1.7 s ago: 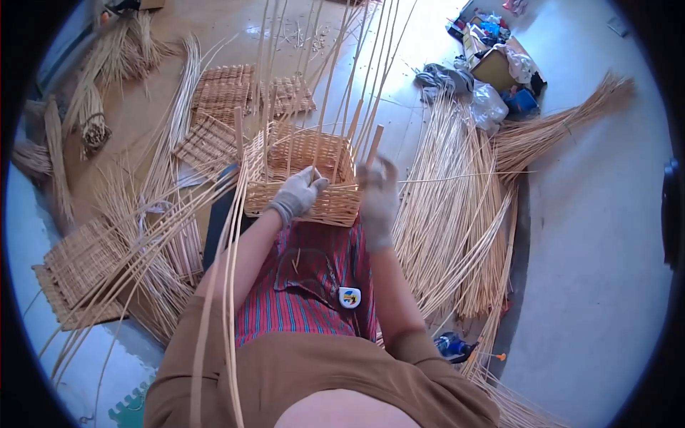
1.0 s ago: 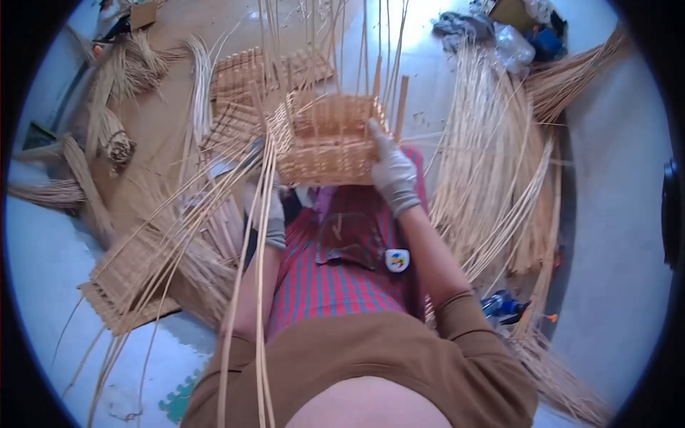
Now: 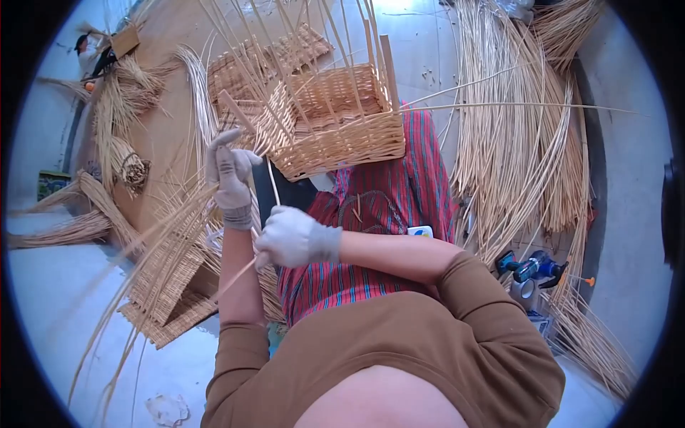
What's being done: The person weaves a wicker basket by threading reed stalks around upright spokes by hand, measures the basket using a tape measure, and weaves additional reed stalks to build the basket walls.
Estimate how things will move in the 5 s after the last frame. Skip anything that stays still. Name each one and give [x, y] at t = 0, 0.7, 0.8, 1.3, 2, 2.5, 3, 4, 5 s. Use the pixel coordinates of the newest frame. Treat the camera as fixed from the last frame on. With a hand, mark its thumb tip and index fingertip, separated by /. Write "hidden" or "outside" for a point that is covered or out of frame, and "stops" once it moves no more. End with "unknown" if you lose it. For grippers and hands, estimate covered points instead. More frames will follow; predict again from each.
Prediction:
wicker basket with upright spokes: [334, 123] [314, 116] [314, 115] [320, 119] [324, 120] [327, 118] [329, 117] [326, 114] [339, 114]
left hand: [218, 150]/[235, 131] [288, 148]/[269, 135] [292, 141]/[281, 130] [276, 136]/[272, 125] [324, 119]/[323, 134] [364, 136]/[378, 103] [361, 137]/[377, 103] [354, 132]/[358, 118] [263, 166]/[267, 152]
right hand: [266, 264]/[277, 250] [357, 113]/[358, 109] [351, 107]/[353, 105] [337, 99]/[337, 74] [314, 63]/[306, 37] [382, 50]/[383, 17] [357, 25]/outside [387, 95]/[390, 80] [263, 134]/[282, 96]

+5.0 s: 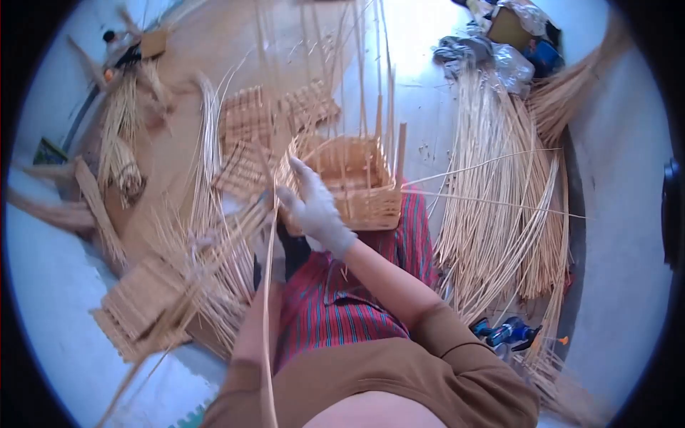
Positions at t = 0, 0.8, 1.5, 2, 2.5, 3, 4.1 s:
wicker basket with upright spokes: [342, 182] [339, 184] [332, 184] [328, 187] [327, 186] [329, 187] [325, 180]
left hand: [266, 217]/[270, 204] [290, 229]/[277, 210] [315, 198]/[312, 195] [312, 192]/[302, 177] [351, 180]/[348, 186] [294, 218]/[290, 216] [267, 222]/[270, 216]
right hand: [278, 191]/[299, 158] [265, 150]/[281, 121] [357, 186]/[357, 183] [377, 187]/[382, 172] [344, 130]/[345, 96] [371, 199]/[376, 169] [369, 186]/[366, 176]

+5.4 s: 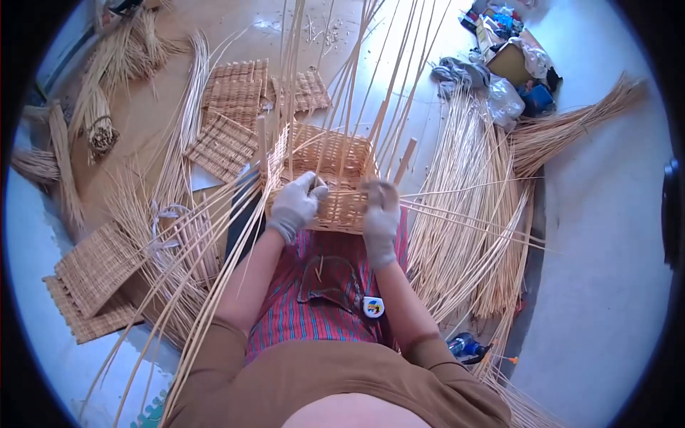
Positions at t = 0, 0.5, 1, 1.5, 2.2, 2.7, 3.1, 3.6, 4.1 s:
wicker basket with upright spokes: [323, 178] [324, 183] [326, 180] [322, 177] [323, 179] [329, 180] [337, 181] [332, 180] [323, 186]
left hand: [323, 187]/[319, 190] [343, 180]/[321, 170] [374, 190]/[365, 191] [383, 209]/[391, 175] [417, 164]/[416, 130] [262, 206]/[259, 202] [271, 217]/[275, 205] [309, 216]/[303, 176] [318, 178]/[301, 191]
right hand: [368, 190]/[371, 177] [397, 198]/[394, 192] [405, 144]/[417, 118] [440, 201]/[452, 179] [381, 181]/[392, 183] [280, 219]/[279, 211] [276, 280]/[279, 281] [341, 158]/[351, 143] [384, 188]/[382, 181]

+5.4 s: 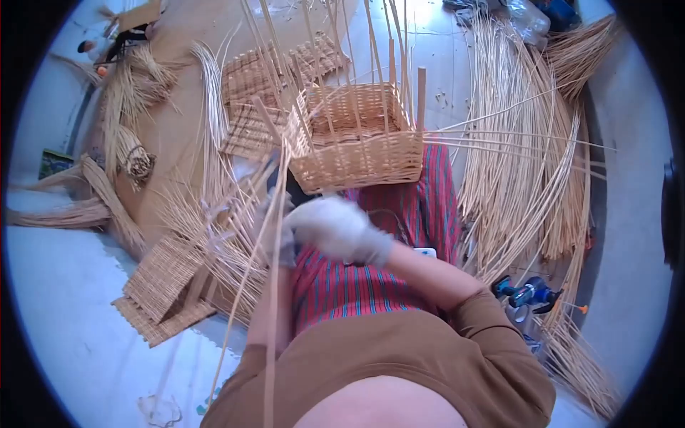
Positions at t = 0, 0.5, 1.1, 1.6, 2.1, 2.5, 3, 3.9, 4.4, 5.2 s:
wicker basket with upright spokes: [353, 139] [338, 135] [347, 134] [340, 133] [345, 133] [349, 133] [349, 134] [358, 134] [342, 135] [344, 134]
left hand: [269, 198]/[274, 192] [253, 197]/[273, 194] [310, 143]/[298, 138] [300, 148]/[291, 141] [348, 130]/[346, 146] [363, 121]/[335, 116] [399, 124]/[391, 135] [306, 177]/[283, 152] [304, 177]/[290, 165] [330, 136]/[321, 119]
right hand: [310, 232]/[297, 218] [391, 125]/[378, 140] [298, 78]/[294, 65] [406, 137]/[400, 129] [351, 81]/[344, 53] [413, 135]/[408, 125] [415, 56]/[427, 20] [271, 96]/[273, 84] [393, 130]/[381, 131] [436, 146]/[432, 142]

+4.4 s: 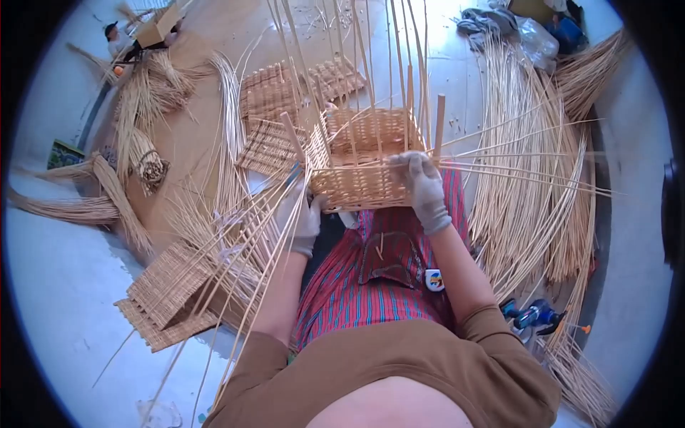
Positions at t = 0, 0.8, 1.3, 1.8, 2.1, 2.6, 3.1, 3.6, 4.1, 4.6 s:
wicker basket with upright spokes: [364, 158] [367, 158] [371, 158] [368, 159] [368, 159] [365, 159] [370, 157] [380, 156] [366, 158] [369, 163]
left hand: [325, 198]/[312, 185] [355, 160]/[347, 143] [399, 152]/[390, 161] [301, 194]/[295, 191] [307, 199]/[299, 182] [329, 180]/[315, 162] [322, 159]/[318, 154] [313, 181]/[310, 167] [365, 156]/[360, 164] [374, 139]/[350, 137]
right hand: [414, 157]/[402, 158] [453, 173]/[449, 169] [441, 167]/[446, 145] [381, 201]/[384, 177] [292, 258]/[289, 245] [424, 170]/[420, 173] [349, 123]/[353, 95] [329, 162]/[333, 163] [392, 141]/[397, 120] [434, 153]/[429, 144]

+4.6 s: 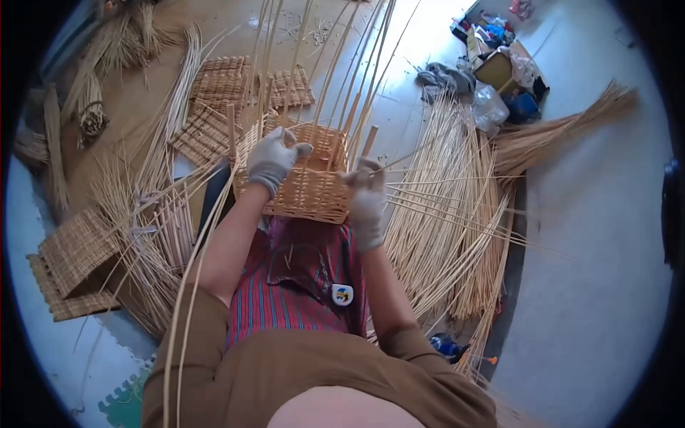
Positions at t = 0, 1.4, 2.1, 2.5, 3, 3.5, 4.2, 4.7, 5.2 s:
wicker basket with upright spokes: [298, 171] [301, 168] [298, 167] [303, 170] [299, 164] [293, 169] [296, 167] [300, 163] [288, 158]
left hand: [311, 148]/[289, 141] [307, 162]/[306, 150] [240, 171]/[235, 161] [236, 194]/[222, 165] [262, 193]/[272, 160] [259, 172]/[284, 149] [298, 186]/[321, 164] [232, 185]/[229, 179] [258, 170]/[255, 150]
right hand: [362, 173]/[359, 164] [353, 170]/[366, 159] [356, 159]/[371, 154] [228, 247]/[207, 235] [309, 119]/[314, 99] [342, 170]/[337, 165] [370, 183]/[375, 168] [262, 210]/[258, 189] [314, 180]/[307, 183]

